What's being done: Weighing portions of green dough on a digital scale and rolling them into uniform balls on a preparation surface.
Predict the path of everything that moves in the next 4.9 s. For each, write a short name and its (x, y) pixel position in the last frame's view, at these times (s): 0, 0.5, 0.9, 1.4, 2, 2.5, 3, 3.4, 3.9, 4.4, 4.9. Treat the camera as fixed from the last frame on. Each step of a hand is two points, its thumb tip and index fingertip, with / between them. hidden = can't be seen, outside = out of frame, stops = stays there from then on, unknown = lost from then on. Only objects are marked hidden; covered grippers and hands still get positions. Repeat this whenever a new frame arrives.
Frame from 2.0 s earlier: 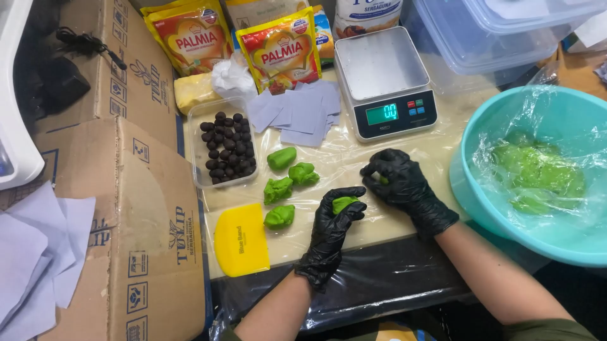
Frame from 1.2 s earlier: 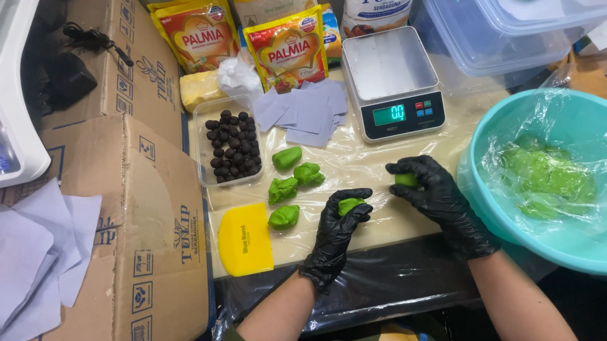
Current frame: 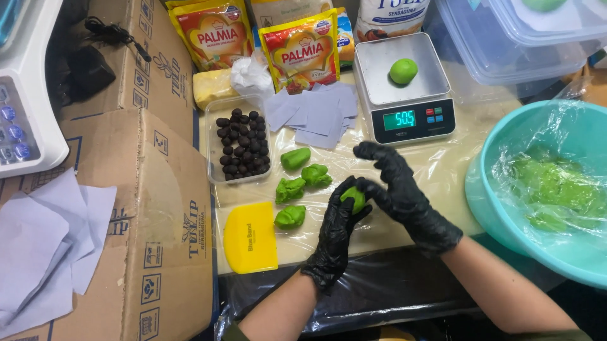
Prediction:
green dough ball: (403, 71) (403, 71) (403, 71) (403, 71) (403, 71) (403, 71) (403, 71) (403, 71) (397, 72) (361, 132) (350, 160)
green dough ball: (354, 200) (365, 201) (378, 191) hidden hidden (369, 204) (370, 211) (382, 210) (383, 213) (381, 215) (361, 199)
left hand: (352, 198)/(353, 180) (369, 212)/(352, 179) (360, 212)/(344, 174) (358, 208)/(341, 173) (355, 210)/(336, 174) (346, 207)/(332, 173) (353, 207)/(337, 174) (397, 235)/(390, 195) (386, 226)/(394, 203) (393, 227)/(394, 203) (380, 211)/(350, 180)
right hand: (354, 183)/(357, 152) (351, 214)/(356, 179) (362, 197)/(365, 173) (361, 199)/(363, 192) (359, 205)/(357, 204) (358, 206)/(356, 190) (352, 214)/(354, 197) (411, 84)/(433, 63) (383, 78)/(389, 68) (349, 150)/(348, 127) (358, 167)/(340, 168)

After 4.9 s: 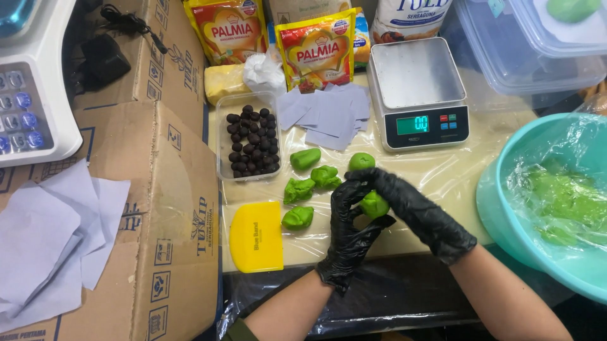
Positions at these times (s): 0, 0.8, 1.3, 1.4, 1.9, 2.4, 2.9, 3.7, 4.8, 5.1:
green dough ball: (374, 204) hidden hidden hidden hidden hidden hidden (410, 204) (410, 188) (417, 155)
right hand: (373, 171)/(353, 172) (381, 199)/(379, 194) (377, 189)/(379, 179) (373, 215)/(374, 200) (372, 213)/(375, 202) (371, 214)/(369, 204) (371, 212)/(371, 204) (393, 206)/(396, 194) (391, 190)/(395, 179) (388, 218)/(387, 198)

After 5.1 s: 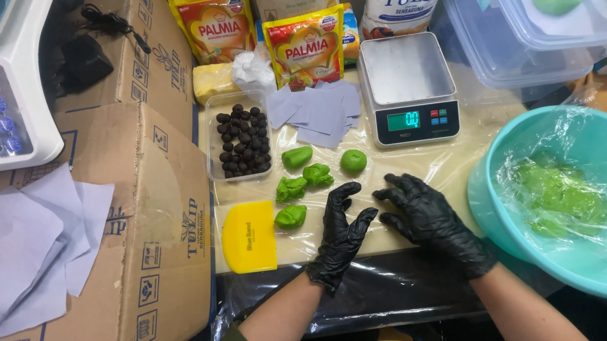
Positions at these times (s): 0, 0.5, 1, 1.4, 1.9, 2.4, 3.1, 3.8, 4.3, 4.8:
green dough ball: (408, 150) (419, 86) (402, 77) stops
clear plastic wrap: (551, 180) (551, 180) (551, 180) (551, 180) (551, 180) (551, 180) (555, 197) (549, 206) (548, 212) (549, 216)
left hand: (376, 209)/(356, 187) (377, 208)/(357, 187) (372, 210)/(357, 187) (378, 210)/(358, 187) (375, 210)/(359, 188) (373, 213)/(358, 189) (373, 212)/(359, 190) (372, 212)/(363, 195) stops
right hand: (381, 214)/(379, 195) (397, 93)/(418, 68) (474, 58)/(490, 47) (414, 208)/(413, 187) (373, 207)/(377, 203) (519, 173)/(517, 154) (560, 172)/(528, 158) (521, 192)/(506, 174) (569, 180)/(563, 174) (543, 187)/(534, 175)

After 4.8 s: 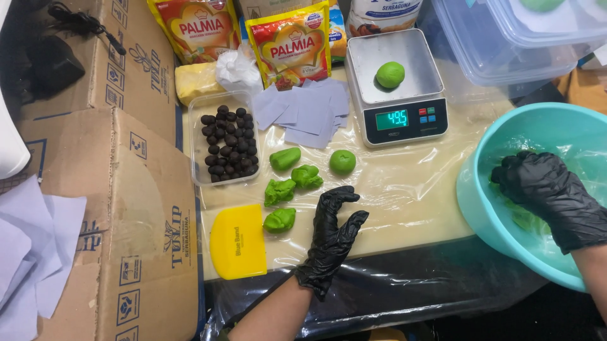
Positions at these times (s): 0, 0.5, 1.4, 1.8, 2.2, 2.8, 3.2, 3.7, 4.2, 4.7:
clear plastic wrap: (538, 210) (540, 199) (565, 184) (537, 184) stops
tiny pinch of green dough: hidden hidden hidden (528, 128) (434, 93) (415, 69) (408, 79) (408, 79) (408, 79) hidden
right hand: (532, 181)/(523, 170) (505, 161)/(499, 151) (487, 167)/(489, 158) (526, 133)/(530, 126) (431, 99)/(438, 91) (414, 72)/(422, 69) (423, 66)/(430, 72) (433, 64)/(438, 68) (423, 64)/(439, 46) (377, 72)/(386, 60)

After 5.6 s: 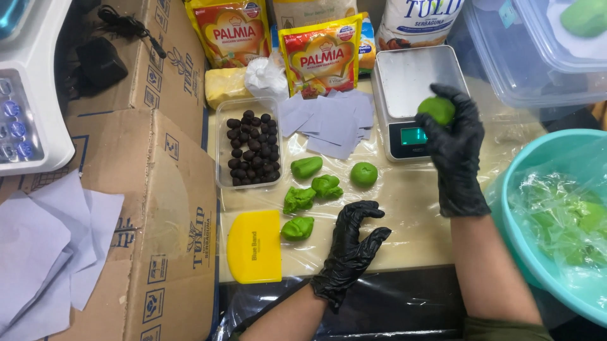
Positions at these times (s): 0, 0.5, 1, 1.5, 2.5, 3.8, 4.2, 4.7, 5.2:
green dough ball: (436, 111) (403, 204) (402, 205) (400, 206) (394, 212) (412, 208) (422, 217) stops
green dough lump: (326, 187) (326, 187) (326, 187) (326, 187) (326, 187) (326, 187) (331, 184) (306, 187) (278, 190)
left hand: (386, 229)/(380, 214) (389, 229)/(379, 214) (388, 226)/(378, 211) (388, 225)/(378, 210) (388, 224)/(377, 208) (356, 197)/(348, 172) (347, 205)/(340, 169) (344, 199)/(346, 198) (270, 186)/(249, 180)
right hand: (418, 114)/(439, 89) (391, 207)/(393, 192) (386, 203)/(389, 195) (383, 204)/(385, 196) (377, 213)/(378, 204) (395, 210)/(397, 199) (403, 218)/(405, 205) (409, 220)/(409, 207) (409, 230)/(407, 207)

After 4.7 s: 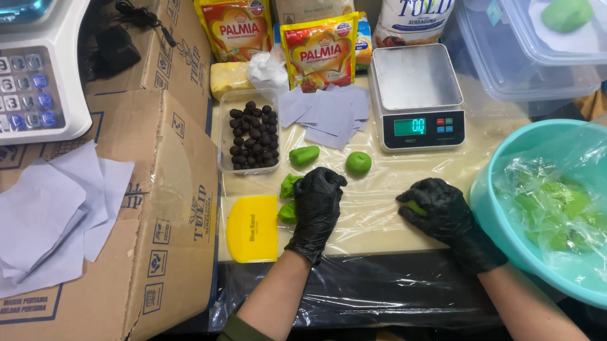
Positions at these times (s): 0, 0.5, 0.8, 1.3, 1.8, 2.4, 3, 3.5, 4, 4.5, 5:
green dough ball: (416, 207) (413, 208) (349, 181) (327, 173) stops
green dough lump: (304, 175) (277, 176) (280, 175) (340, 186) hidden hidden hidden hidden hidden (382, 190) (395, 194)
left hand: (340, 189)/(342, 187) (270, 173)/(250, 166) (268, 179)/(255, 169) (352, 196)/(335, 184) (385, 220)/(384, 199) (371, 204)/(368, 192) (368, 202)/(365, 190) (370, 203)/(366, 190) (371, 204)/(365, 191) stops
right hand: (402, 209)/(402, 197) (402, 219)/(400, 197) (335, 198)/(337, 164) (358, 160)/(348, 161) (382, 194)/(376, 178) (370, 217)/(367, 204) (370, 216)/(367, 201) (369, 205)/(367, 197) (371, 193)/(371, 187) (371, 192)/(376, 184) (378, 196)/(387, 188)

